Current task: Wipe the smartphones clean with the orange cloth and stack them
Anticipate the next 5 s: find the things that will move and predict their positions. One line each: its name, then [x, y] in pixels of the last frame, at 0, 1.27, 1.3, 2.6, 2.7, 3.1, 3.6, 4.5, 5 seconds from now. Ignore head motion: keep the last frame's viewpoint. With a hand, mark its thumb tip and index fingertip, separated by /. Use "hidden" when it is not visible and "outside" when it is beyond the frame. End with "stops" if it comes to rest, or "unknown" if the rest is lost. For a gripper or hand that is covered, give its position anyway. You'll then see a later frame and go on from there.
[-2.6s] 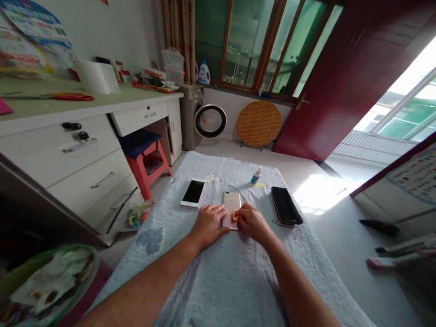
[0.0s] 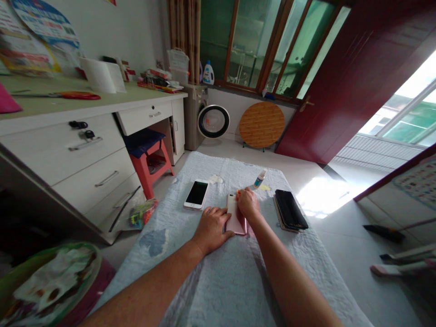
orange cloth: [238, 195] [223, 196] [223, 196] [242, 200] [242, 200] [242, 210] [242, 219] [235, 196] [236, 196]
right hand: [239, 193]/[238, 199] [225, 195]/[222, 197] [226, 195]/[222, 197] [244, 200]/[240, 200] [244, 202]/[240, 201] [244, 211]/[241, 211] [245, 220]/[241, 220] [236, 196]/[234, 199] [238, 197]/[235, 199]

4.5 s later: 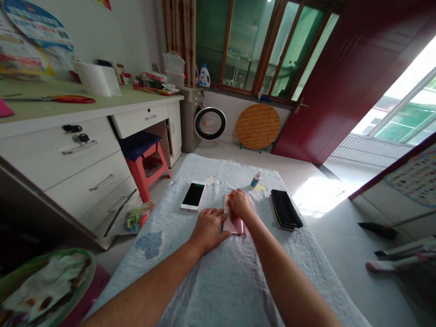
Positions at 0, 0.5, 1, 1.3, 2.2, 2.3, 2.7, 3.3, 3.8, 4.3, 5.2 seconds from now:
orange cloth: [231, 197] [232, 197] [228, 195] [224, 197] [225, 205] [225, 206] [235, 205] [228, 198] [222, 203] [222, 194] [239, 196]
right hand: [233, 197]/[231, 200] [234, 198]/[231, 200] [230, 197]/[228, 198] [227, 197]/[224, 199] [227, 205]/[224, 208] [228, 208]/[225, 211] [238, 206]/[234, 207] [231, 198]/[229, 200] [223, 203]/[219, 205] [224, 194]/[222, 197] [240, 198]/[237, 199]

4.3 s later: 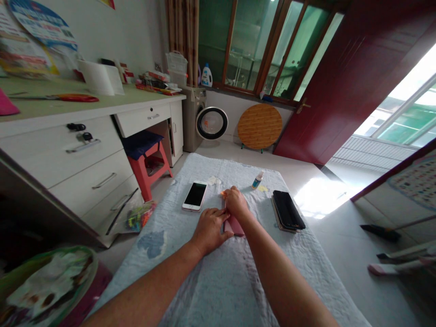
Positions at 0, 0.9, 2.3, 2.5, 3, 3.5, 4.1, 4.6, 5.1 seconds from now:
orange cloth: [223, 194] [241, 196] [228, 193] [226, 194] [223, 201] [223, 198] [224, 194] [239, 196] [243, 209]
right hand: [226, 194]/[224, 197] [242, 199]/[239, 199] [229, 194]/[226, 195] [228, 196]/[224, 195] [225, 202]/[221, 201] [227, 215]/[220, 215] [226, 194]/[225, 196] [240, 196]/[240, 201] [245, 210]/[244, 215]

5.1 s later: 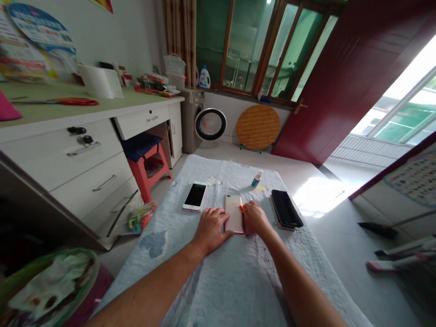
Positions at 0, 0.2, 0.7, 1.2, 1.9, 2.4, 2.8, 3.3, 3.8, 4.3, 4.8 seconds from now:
orange cloth: [242, 208] [242, 215] [241, 222] [237, 202] [228, 211] [236, 215] [225, 220] [237, 230] [224, 232] stops
left hand: [235, 233]/[231, 217] [235, 233]/[231, 217] [234, 232]/[231, 216] [235, 232]/[231, 217] [233, 229]/[230, 210] [234, 233]/[230, 212] [229, 230]/[230, 215] [229, 233]/[229, 213] [228, 222]/[231, 214] stops
right hand: [245, 210]/[243, 215] [245, 216]/[244, 222] [244, 224]/[242, 232] [241, 206]/[237, 205] [229, 220]/[226, 218] [239, 216]/[235, 219] [227, 223]/[222, 225] [243, 229]/[235, 232] [229, 233]/[224, 235] [232, 233]/[229, 236] [228, 230]/[227, 234]

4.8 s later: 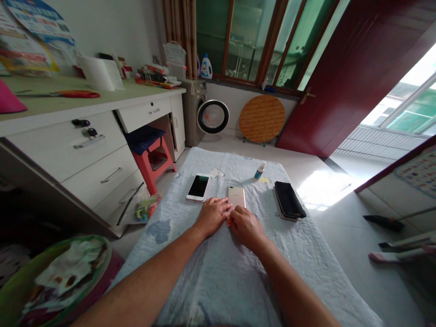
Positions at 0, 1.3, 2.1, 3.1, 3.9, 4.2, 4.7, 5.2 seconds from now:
orange cloth: [229, 221] [245, 215] [242, 206] hidden [230, 214] [246, 205] [251, 209] [257, 202]
left hand: [230, 212]/[233, 205] [232, 217]/[233, 205] [234, 224]/[232, 205] [234, 222]/[225, 187] [233, 222]/[230, 194] [233, 223]/[232, 202] [233, 222]/[232, 203] [232, 215]/[232, 202]
right hand: [230, 219]/[229, 224] [248, 217]/[246, 219] [245, 207]/[243, 210] [228, 195]/[224, 196] [232, 214]/[227, 217] [246, 205]/[244, 211] [252, 209]/[250, 214] [256, 204]/[254, 204]

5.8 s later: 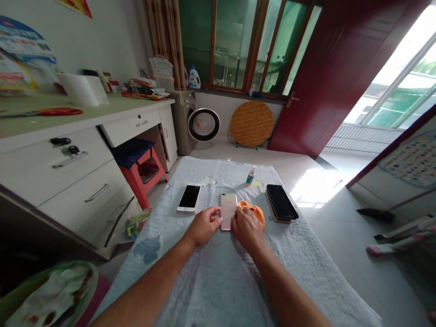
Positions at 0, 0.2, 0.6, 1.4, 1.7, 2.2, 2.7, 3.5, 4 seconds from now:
rose-gold smartphone with white front: [229, 211] [229, 210] [230, 208] [223, 213] [223, 213] [227, 217] [225, 213] [273, 192] [282, 197]
left hand: [222, 218]/[224, 209] [224, 219]/[225, 210] [228, 221]/[228, 211] [223, 211]/[223, 211] [219, 214]/[220, 212] [222, 213]/[221, 210] [222, 212]/[220, 208] [218, 211]/[217, 208] [216, 210]/[216, 208]
right hand: [235, 218]/[235, 217] [236, 217]/[235, 214] [236, 213]/[237, 202] [222, 229]/[216, 222] [218, 235]/[213, 223] [239, 208]/[236, 200] [220, 224]/[231, 199] [268, 202]/[279, 187] [278, 201]/[289, 192]

